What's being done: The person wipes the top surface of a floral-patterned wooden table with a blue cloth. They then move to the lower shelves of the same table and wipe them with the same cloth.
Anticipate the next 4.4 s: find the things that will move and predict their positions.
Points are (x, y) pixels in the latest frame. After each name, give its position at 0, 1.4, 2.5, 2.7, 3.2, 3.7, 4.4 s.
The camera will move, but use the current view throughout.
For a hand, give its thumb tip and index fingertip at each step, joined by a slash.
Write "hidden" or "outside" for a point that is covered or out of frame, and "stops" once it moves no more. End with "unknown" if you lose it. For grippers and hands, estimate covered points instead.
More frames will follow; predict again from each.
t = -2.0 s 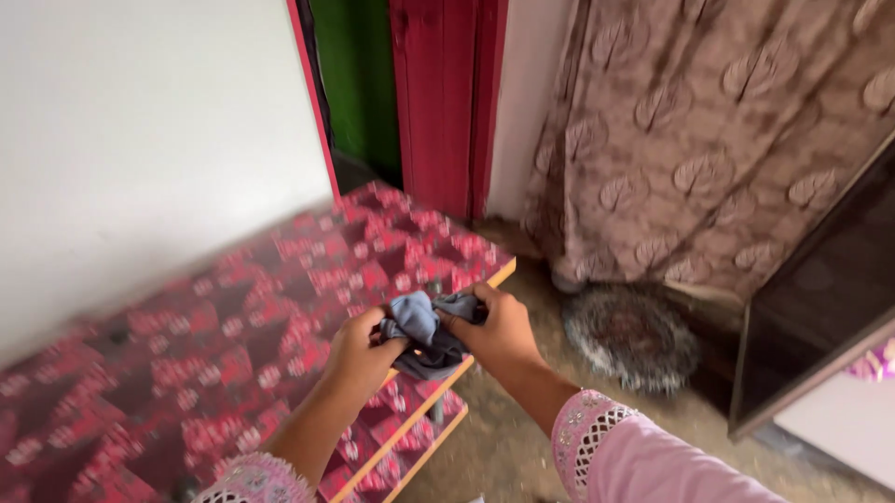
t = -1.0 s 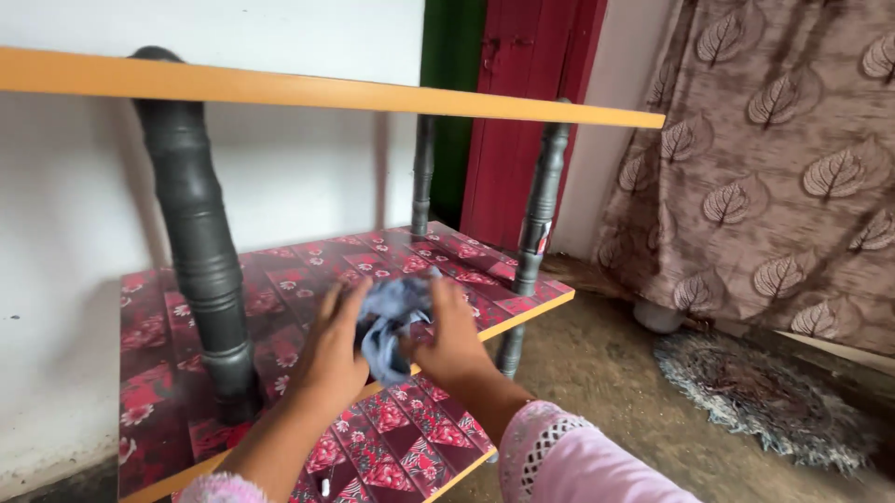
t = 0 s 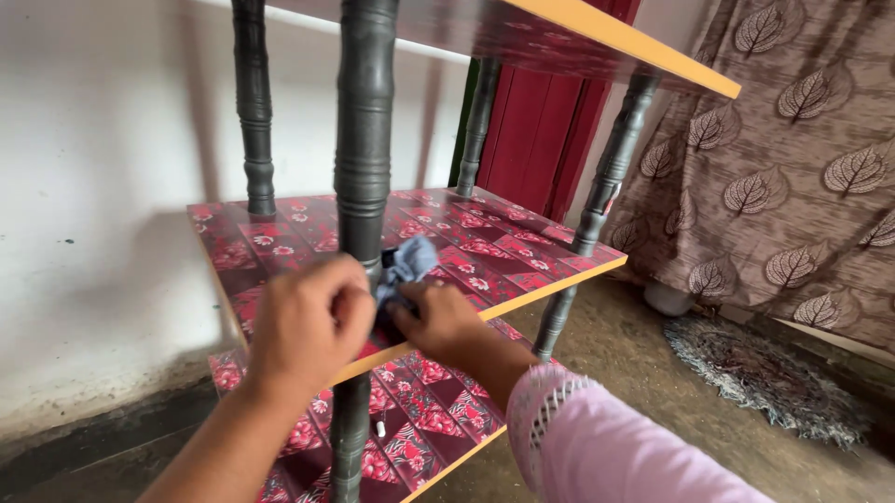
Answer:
blue cloth: (404, 271) (293, 255) (274, 224) (287, 227) (302, 234) (289, 267) (299, 248)
left hand: (356, 284)/(355, 293) (196, 232)/(242, 223) (236, 243)/(254, 237) (234, 255)/(241, 234) (269, 243)/(282, 240) (293, 273)/(295, 260) (306, 275)/(303, 253)
right hand: (392, 313)/(402, 308) (262, 302)/(287, 253) (254, 256)/(267, 223) (261, 265)/(274, 241) (252, 310)/(262, 264) (287, 346)/(281, 328) (363, 266)/(366, 246)

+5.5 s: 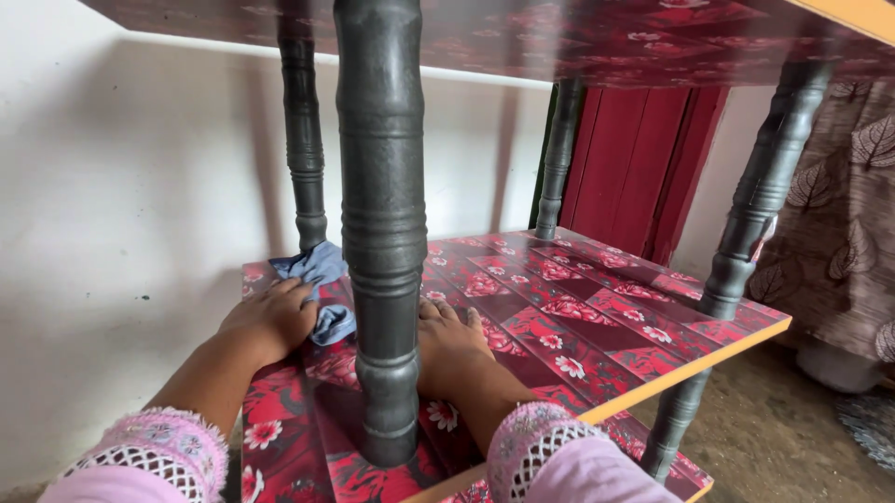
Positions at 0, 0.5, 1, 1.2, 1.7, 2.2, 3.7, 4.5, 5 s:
blue cloth: (316, 282) (310, 273) (294, 261) (284, 251) (260, 280) (266, 331) (482, 383) (397, 333) (518, 322)
left hand: (310, 300)/(306, 283) (297, 284)/(317, 281) (298, 270)/(300, 265) (300, 258)/(284, 248) (296, 286)/(265, 280) (318, 366)/(284, 329) (367, 363)/(320, 351) (352, 315)/(386, 326) (259, 269)/(386, 308)
right hand: (373, 375)/(395, 305) (373, 379)/(389, 310) (370, 359)/(384, 314) (382, 372)/(390, 319) (380, 342)/(397, 310) (411, 409)/(416, 354) (468, 447)/(510, 355) (394, 408)/(387, 359) (527, 357)/(526, 320)

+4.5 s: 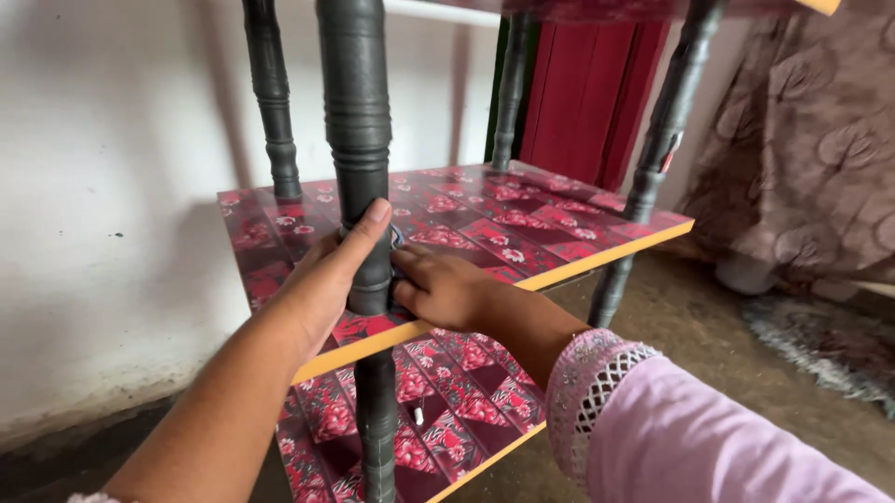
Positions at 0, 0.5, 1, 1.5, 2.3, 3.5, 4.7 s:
blue cloth: (396, 239) (486, 239) (479, 224) (515, 210) (388, 247) (388, 214) (290, 209)
left hand: (374, 206)/(390, 228) (307, 178)/(389, 216) (309, 186)/(353, 209) (316, 192)/(354, 221) (330, 199)/(355, 222) (363, 255)/(361, 220) (342, 250)/(335, 219)
right hand: (396, 289)/(388, 261) (493, 263)/(493, 240) (472, 261)/(462, 245) (506, 234)/(505, 223) (388, 257)/(384, 215) (385, 268)/(376, 261) (337, 282)/(325, 268)

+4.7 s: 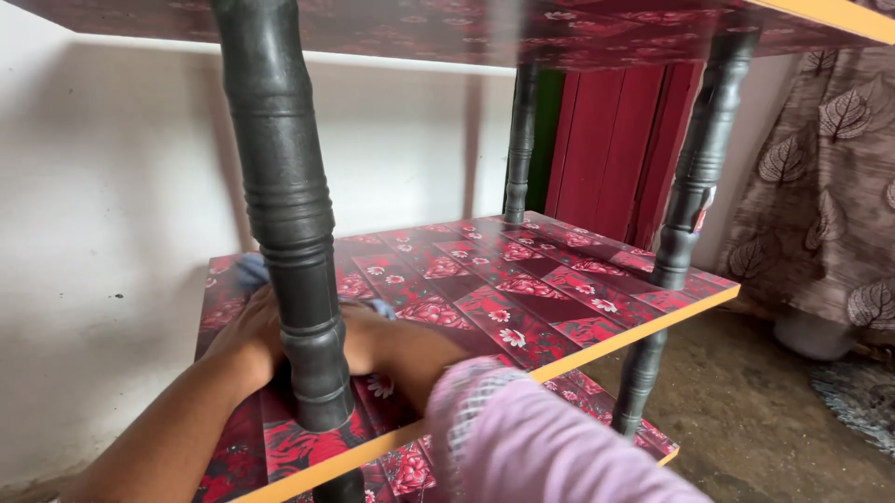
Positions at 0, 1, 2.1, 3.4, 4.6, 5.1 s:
blue cloth: (256, 274) (346, 253) (581, 247) (580, 229) (441, 217) (560, 212)
left hand: (311, 318)/(307, 281) (290, 251)/(287, 251) (304, 333)/(307, 300) (486, 264)/(471, 227) (462, 227)/(430, 211) (450, 201)/(407, 207)
right hand: (306, 354)/(298, 335) (301, 320)/(292, 295) (554, 300)/(543, 286) (551, 279)/(553, 254) (455, 259)/(455, 246) (497, 240)/(510, 242)

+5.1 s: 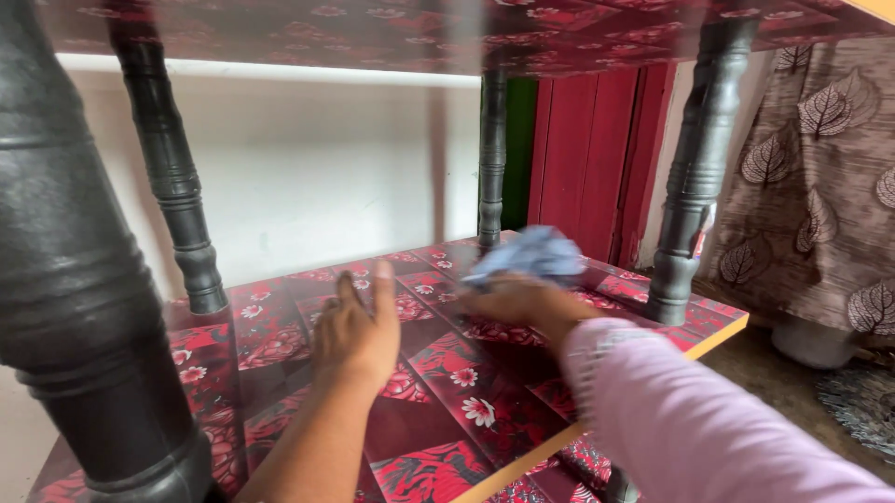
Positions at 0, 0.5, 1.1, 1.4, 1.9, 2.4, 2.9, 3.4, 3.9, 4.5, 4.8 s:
blue cloth: (529, 260) (303, 292) (548, 246) (623, 277) (538, 299) (565, 307) (605, 318) (657, 315) (663, 288) (587, 284) (590, 288)
left hand: (384, 271)/(340, 274) (347, 265)/(327, 280) (367, 271)/(340, 285) (376, 283)/(349, 297) (390, 346)/(364, 319) (391, 359)/(362, 327) (423, 370)/(394, 340) (531, 364)/(523, 339) (567, 326)/(549, 306) (535, 295)/(524, 289) (532, 289)/(524, 303)
right hand: (457, 298)/(476, 293) (338, 327)/(337, 302) (523, 278)/(519, 276) (530, 288)/(579, 282) (466, 365)/(484, 325) (581, 372)/(563, 335) (575, 386)/(571, 352) (669, 345)/(663, 339) (621, 309)/(630, 322) (576, 340)/(573, 345) (592, 343)/(585, 326)

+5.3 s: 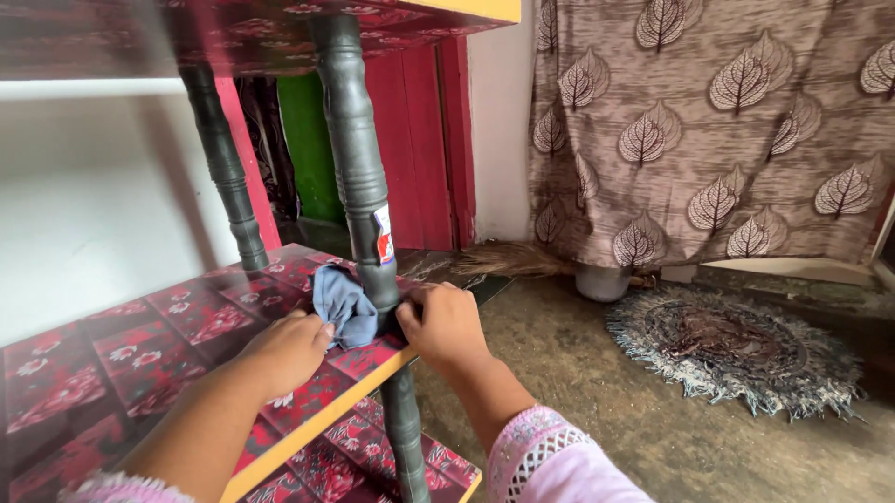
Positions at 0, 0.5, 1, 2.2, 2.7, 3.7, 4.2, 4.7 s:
blue cloth: (343, 305) (320, 274) (277, 262) (132, 287) (172, 283) (172, 387) (211, 460) (173, 469)
left hand: (327, 329)/(317, 337) (316, 298)/(307, 286) (257, 291)/(266, 277) (177, 304)/(161, 300) (201, 311)/(179, 293) (130, 427)/(143, 415) outside/(194, 456) (131, 482)/(168, 465)
right hand: (404, 310)/(410, 307) (408, 292)/(411, 294) (413, 281)/(419, 288) (425, 276)/(425, 285) (430, 279)/(430, 284) (338, 404)/(353, 346) (215, 499)/(227, 437) outside/(214, 472)

